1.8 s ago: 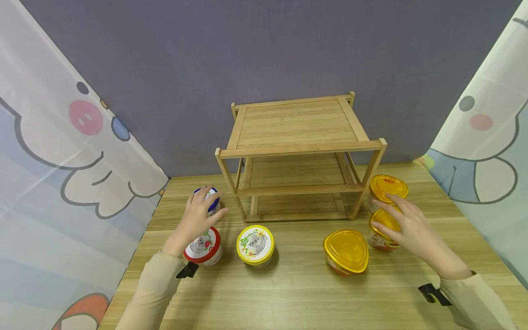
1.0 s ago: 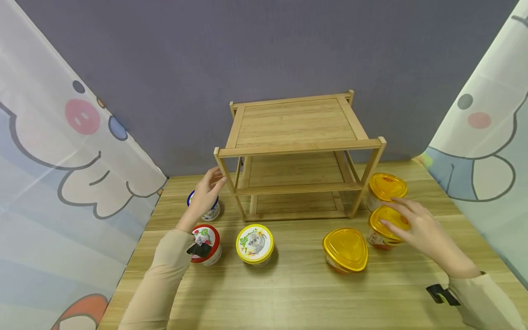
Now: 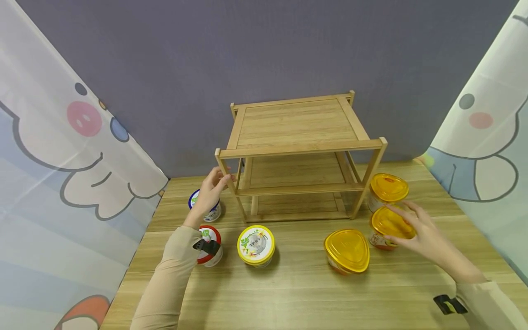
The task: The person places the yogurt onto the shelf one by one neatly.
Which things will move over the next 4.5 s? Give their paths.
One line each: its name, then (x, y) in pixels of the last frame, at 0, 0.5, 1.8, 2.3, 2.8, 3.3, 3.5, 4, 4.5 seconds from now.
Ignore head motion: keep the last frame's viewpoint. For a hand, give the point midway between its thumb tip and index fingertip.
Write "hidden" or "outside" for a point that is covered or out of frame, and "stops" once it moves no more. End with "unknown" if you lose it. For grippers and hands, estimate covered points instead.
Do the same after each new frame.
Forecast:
peach yogurt cup with orange lid: (390, 229) (391, 228) (389, 229) (393, 225) (395, 219) (394, 206) (391, 201) (382, 190) (369, 181)
right hand: (393, 226) (393, 230) (394, 229) (397, 228) (397, 226) (395, 215) (392, 209) (383, 197) (369, 184)

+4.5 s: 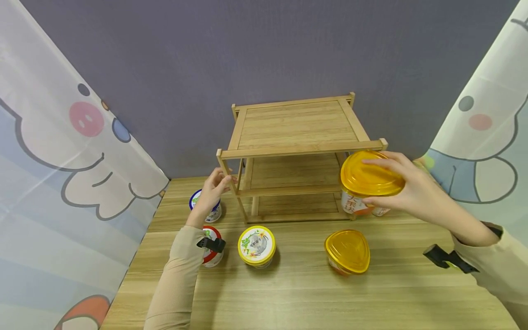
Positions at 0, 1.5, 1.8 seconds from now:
peach yogurt cup with orange lid: (370, 182) (308, 134) (293, 120)
right hand: (370, 184) (303, 123) (285, 106)

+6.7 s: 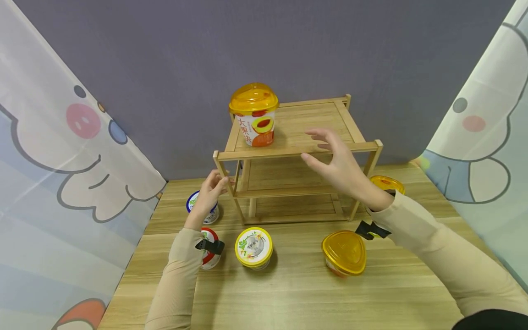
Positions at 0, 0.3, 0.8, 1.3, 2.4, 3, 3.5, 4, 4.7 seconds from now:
right hand: (306, 142) (308, 158) (312, 193) (323, 215) (337, 240) (339, 257) (340, 259) (340, 254) (340, 245)

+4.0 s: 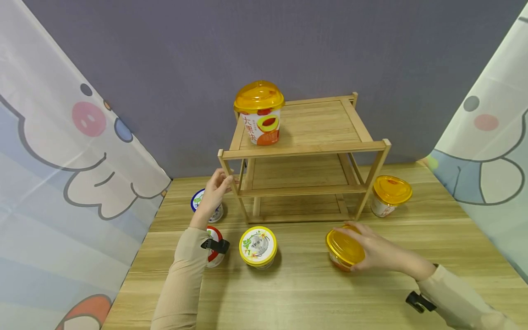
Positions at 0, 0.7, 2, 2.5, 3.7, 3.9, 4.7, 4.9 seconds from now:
peach yogurt cup with orange lid: (346, 248) (348, 248) (348, 245) (347, 242) (352, 209) (351, 204) (352, 174) (353, 161)
right hand: (346, 254) (345, 246) (351, 253) (351, 247) (362, 217) (363, 212) (368, 176) (371, 160)

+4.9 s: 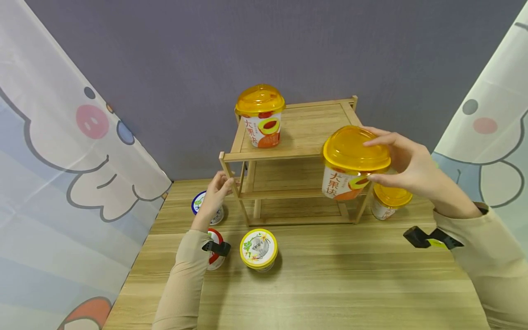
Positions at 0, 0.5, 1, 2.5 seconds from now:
peach yogurt cup with orange lid: (353, 163) (354, 138) (353, 118) (341, 110)
right hand: (370, 163) (373, 132) (372, 104) (352, 93)

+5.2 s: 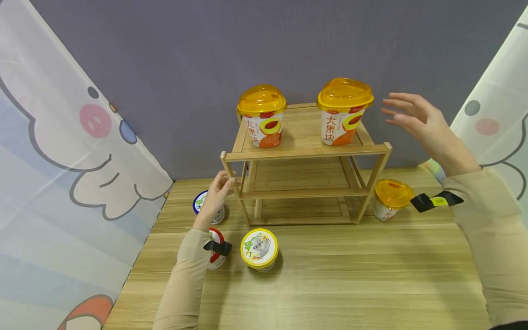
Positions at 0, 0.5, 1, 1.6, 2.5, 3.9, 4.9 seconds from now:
right hand: (399, 102) (410, 121) (411, 147) (406, 171) (396, 195) stops

